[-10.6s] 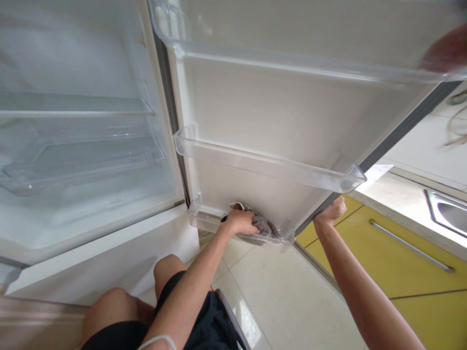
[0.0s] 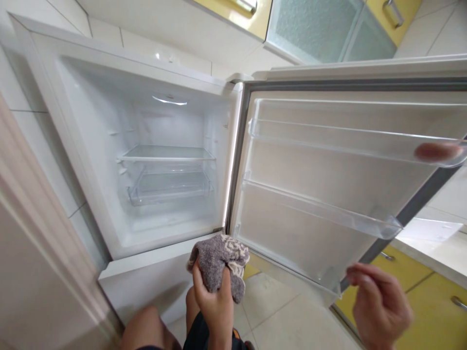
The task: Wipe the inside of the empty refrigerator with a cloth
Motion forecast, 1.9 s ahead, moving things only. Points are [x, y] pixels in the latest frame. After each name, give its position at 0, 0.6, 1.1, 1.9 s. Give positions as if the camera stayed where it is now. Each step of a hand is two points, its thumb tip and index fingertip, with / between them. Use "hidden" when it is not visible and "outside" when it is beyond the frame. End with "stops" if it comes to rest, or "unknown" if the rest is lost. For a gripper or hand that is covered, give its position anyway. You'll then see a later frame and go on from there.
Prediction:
gray-brown patterned cloth: [219, 261] [229, 254] [254, 254] [248, 276]
left hand: [222, 263]/[203, 256] [229, 286]/[214, 253] [239, 282]/[228, 259] [225, 274]/[227, 261]

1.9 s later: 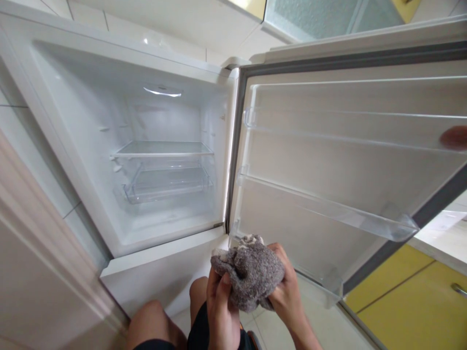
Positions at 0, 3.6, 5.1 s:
gray-brown patterned cloth: [248, 272] [380, 265] [425, 185]
white refrigerator door with clear shelves: [332, 177] [324, 171] [324, 166]
left hand: [224, 271]/[227, 257] [272, 257]/[275, 262] [272, 257]/[275, 263]
right hand: [260, 269]/[266, 268] [421, 264]/[399, 250] [395, 184]/[414, 171]

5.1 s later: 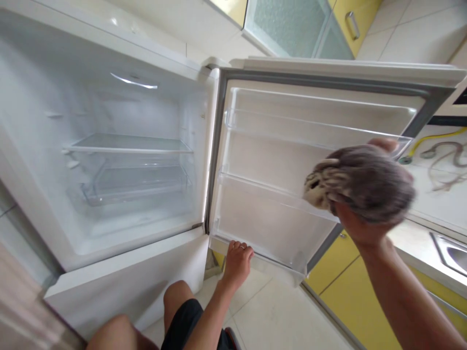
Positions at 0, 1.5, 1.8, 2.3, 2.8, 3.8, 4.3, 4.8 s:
gray-brown patterned cloth: [361, 183] [324, 200] [278, 171] [241, 174] [241, 179] [247, 181] [309, 197] [291, 167]
white refrigerator door with clear shelves: [293, 167] [296, 169] [298, 173] [301, 174] [302, 175] [303, 176] [292, 173] [289, 175]
right hand: [342, 182]/[355, 172] [306, 193]/[303, 187] [282, 172]/[271, 156] [233, 173]/[229, 167] [235, 178]/[224, 178] [239, 179]/[239, 177] [305, 193]/[295, 187] [294, 164]/[280, 158]

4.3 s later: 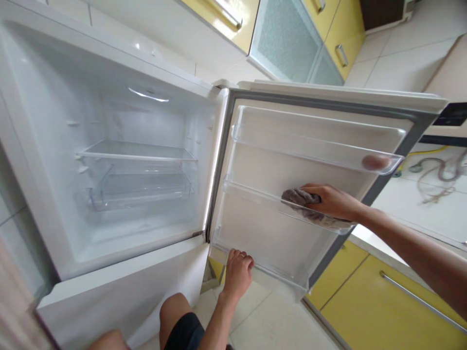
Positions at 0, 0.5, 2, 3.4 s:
gray-brown patterned cloth: [310, 206] [293, 177] [320, 182] [279, 209]
white refrigerator door with clear shelves: [293, 183] [290, 185] [287, 187] [334, 189]
left hand: [248, 263]/[254, 267] [250, 262]/[255, 266] [249, 261]/[254, 266] [271, 204]/[263, 197]
right hand: [306, 202]/[296, 196] [296, 174]/[282, 169] [311, 182]/[300, 179] [295, 261]/[305, 202]

